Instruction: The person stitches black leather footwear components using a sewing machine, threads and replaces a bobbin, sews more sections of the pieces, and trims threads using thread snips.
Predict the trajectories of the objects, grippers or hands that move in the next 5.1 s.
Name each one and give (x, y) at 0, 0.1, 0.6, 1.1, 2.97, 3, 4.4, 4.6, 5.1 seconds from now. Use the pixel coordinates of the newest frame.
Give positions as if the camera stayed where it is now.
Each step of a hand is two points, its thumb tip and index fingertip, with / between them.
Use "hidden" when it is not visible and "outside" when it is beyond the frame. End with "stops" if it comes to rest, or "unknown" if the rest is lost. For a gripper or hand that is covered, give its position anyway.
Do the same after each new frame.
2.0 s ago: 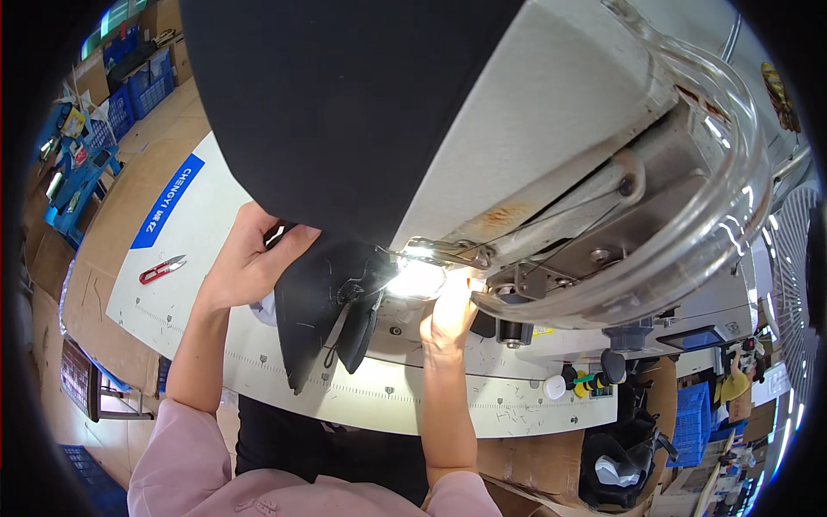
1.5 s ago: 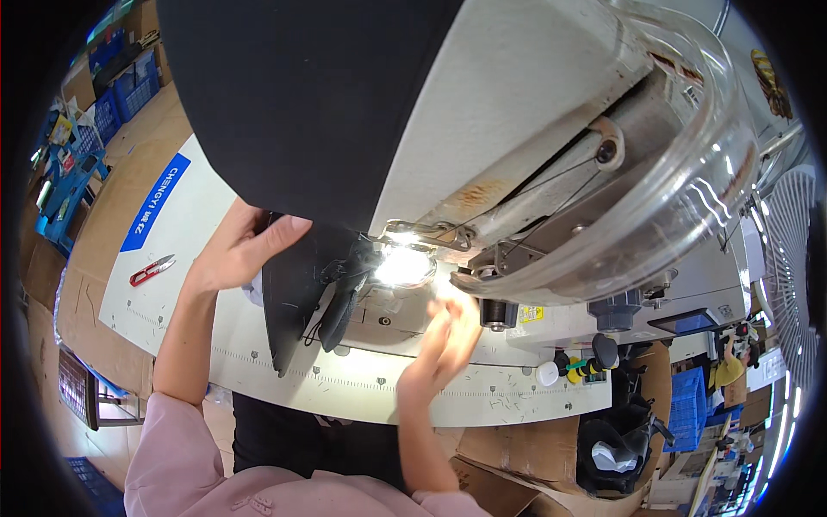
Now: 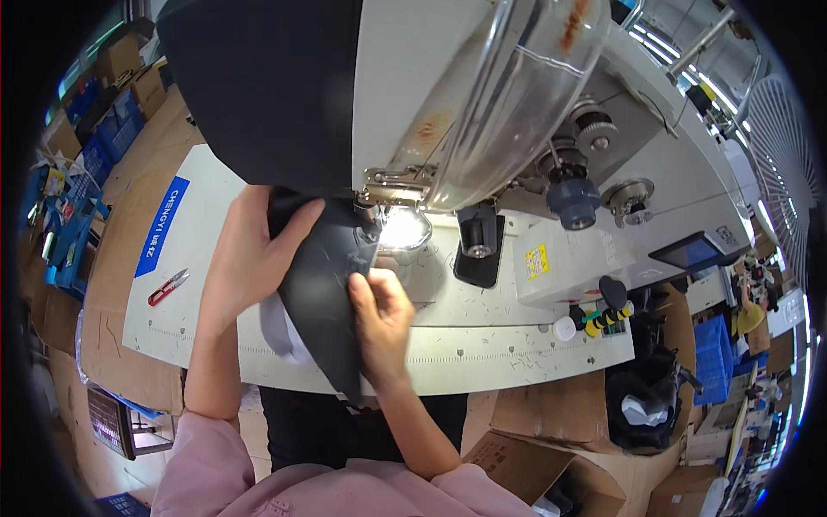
black leather boot upper: (320, 278) (338, 283) (341, 287) (353, 322) (353, 293) stops
left hand: (315, 202)/(304, 171) (318, 230)/(308, 193) (317, 253)/(310, 212) (375, 252)/(351, 235) (350, 229)/(333, 223) (347, 231)/(328, 227) (353, 249)/(340, 219) (352, 252)/(343, 223) (344, 238)/(340, 226)
right hand: (354, 279)/(351, 276) (377, 292)/(378, 293) (384, 301)/(387, 298) (378, 298)/(382, 295) (392, 306)/(362, 317) (388, 313)/(352, 324) (387, 319)/(374, 326) (385, 317)/(374, 326) (386, 302)/(376, 323)

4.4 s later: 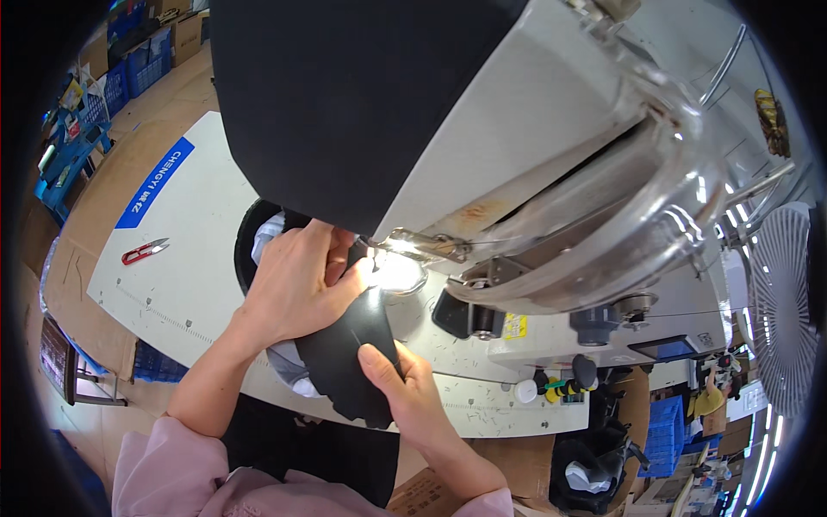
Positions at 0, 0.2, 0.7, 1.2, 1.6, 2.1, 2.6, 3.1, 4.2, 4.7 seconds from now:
black leather boot upper: (333, 330) (333, 329) (336, 324) (337, 317) (336, 310) (228, 266) (234, 339) (297, 332) (334, 283) (299, 320)
left hand: (347, 273)/(341, 239) (346, 276)/(343, 244) (341, 260)/(340, 246) (341, 259)/(356, 233) (329, 248)/(328, 250) (171, 219)/(179, 206) (223, 408)/(216, 381) (292, 291)/(296, 301) (349, 392)/(334, 380) (366, 300)/(323, 270)
right hand: (365, 352)/(349, 354) (363, 350)/(348, 353) (367, 335)/(351, 351) (378, 330)/(358, 336) (385, 322)/(347, 338) (268, 332)/(288, 281) (270, 368)/(281, 356) (345, 345)/(363, 343) (352, 314)/(360, 313) (352, 313)/(360, 300)

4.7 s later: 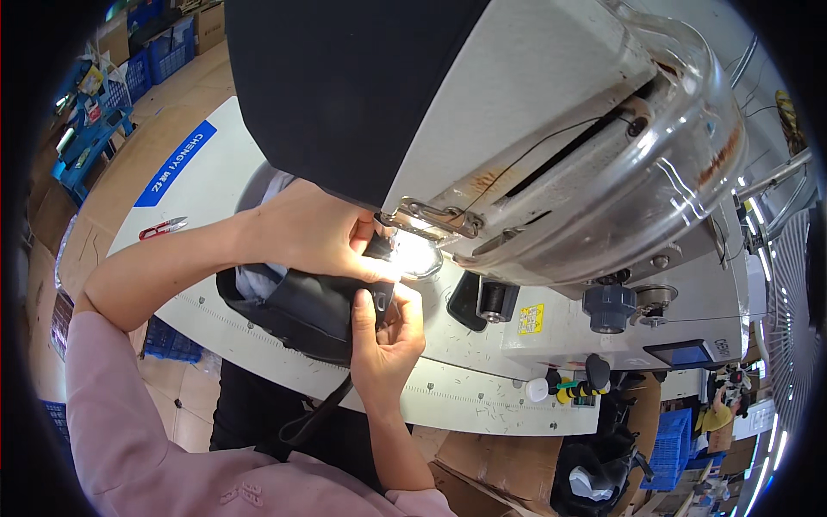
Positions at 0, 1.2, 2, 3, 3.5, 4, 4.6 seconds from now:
black leather boot upper: (308, 300) (312, 285) (312, 273) (338, 322) (337, 307) (332, 293) (335, 287)
left hand: (375, 282)/(334, 251) (381, 255)/(363, 257) (378, 241)/(356, 242) (363, 264)/(328, 262) (374, 249)/(379, 242) (369, 238)/(364, 248) (373, 232)/(360, 252)
right hand: (362, 296)/(371, 283) (366, 284)/(382, 283) (374, 277)/(383, 287) (359, 333)/(389, 331) (370, 320)/(396, 321) (376, 312)/(406, 282) (383, 297)/(410, 268)

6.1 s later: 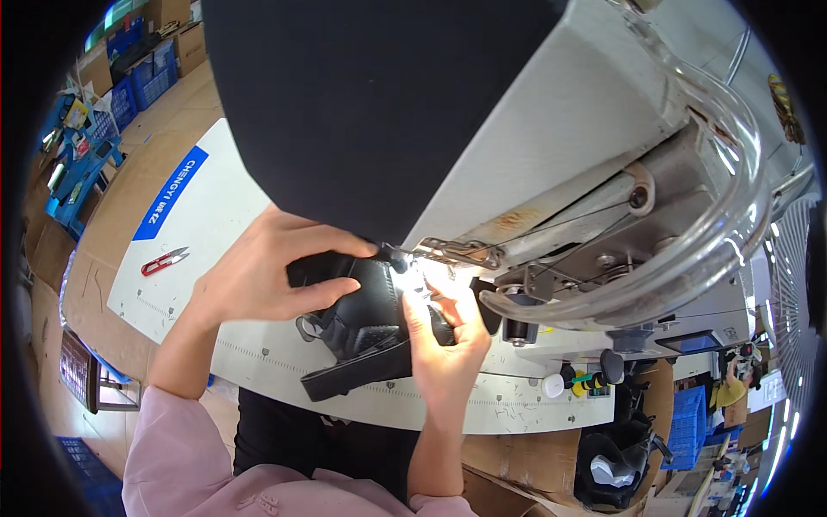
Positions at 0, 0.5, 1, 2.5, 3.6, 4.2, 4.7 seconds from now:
black leather boot upper: (362, 308) (346, 271) (359, 272) (355, 277) (361, 288) (355, 271) (353, 270)
left hand: (348, 287)/(361, 256) (386, 359)/(402, 322) (357, 323)/(386, 316) (373, 351)/(407, 318) (354, 315)/(397, 310) (332, 290)/(369, 291) (337, 283)/(366, 279)
right hand: (412, 304)/(428, 284) (449, 306)/(462, 279) (430, 263)/(431, 258) (420, 287)/(428, 269) (430, 279)/(436, 274) (415, 279)/(435, 263) (427, 277)/(443, 268)

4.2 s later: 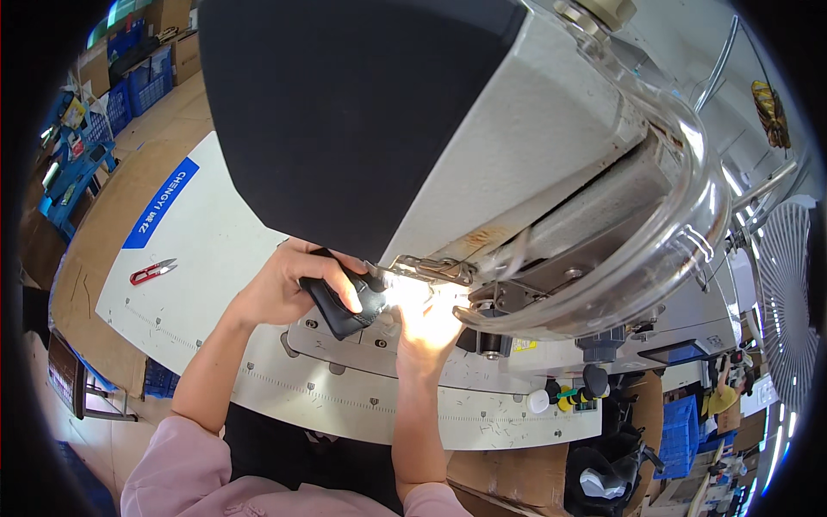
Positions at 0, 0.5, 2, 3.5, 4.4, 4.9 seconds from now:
black leather boot upper: (339, 287) (337, 287) (344, 297) (335, 303) (339, 300) (339, 293)
left hand: (316, 306)/(352, 308) (322, 298)/(349, 295) (335, 299)/(360, 288) (330, 315)/(352, 314) (331, 305)/(354, 302) (326, 290)/(356, 284)
right hand: (398, 296)/(418, 280) (410, 294)/(426, 285) (419, 289)/(415, 275) (370, 319)/(386, 284) (371, 318)/(389, 283) (387, 295)/(392, 283)

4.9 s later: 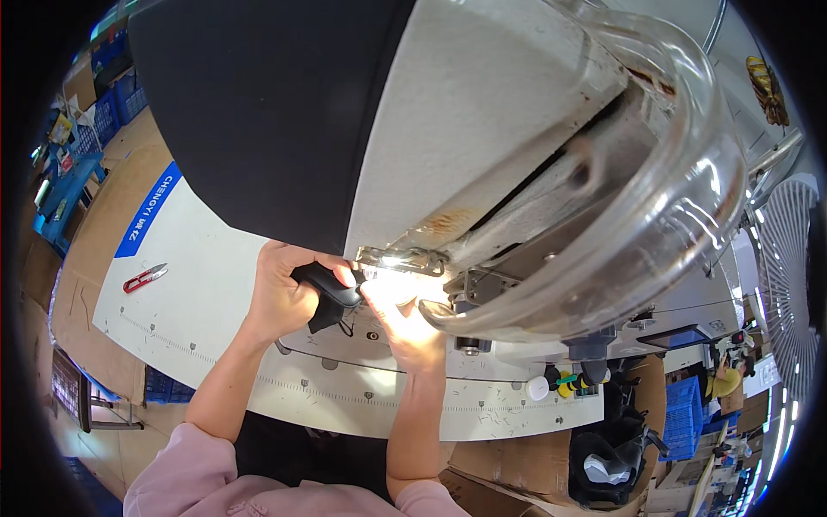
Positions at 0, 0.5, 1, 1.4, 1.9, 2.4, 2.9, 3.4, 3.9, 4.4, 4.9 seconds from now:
black leather boot upper: (326, 287) (329, 289) (225, 255) (227, 406) (318, 375) (308, 359) (307, 352) (301, 345) (309, 340) (306, 331) (355, 434)
red thread snips: (145, 278) (145, 278) (145, 278) (145, 278) (145, 278) (145, 278) (145, 278) (145, 278) (145, 278) (145, 278) (218, 329)
left hand: (313, 285)/(342, 277) (306, 287)/(345, 273) (175, 213)/(167, 174) (198, 293)/(240, 264) (356, 280)/(356, 272) (349, 253)/(348, 243) (346, 253)/(340, 241) (339, 228)/(338, 218) (323, 209)/(327, 197) (162, 241)/(160, 224) (234, 335)/(233, 308)
right hand: (374, 286)/(380, 274) (373, 297)/(379, 286) (284, 313)/(279, 302) (265, 384)/(271, 368) (377, 341)/(378, 347) (364, 327)/(372, 316) (366, 327)/(376, 321) (365, 312)/(372, 318) (379, 312)/(380, 317) (381, 314)/(376, 314) (378, 414)/(373, 398)

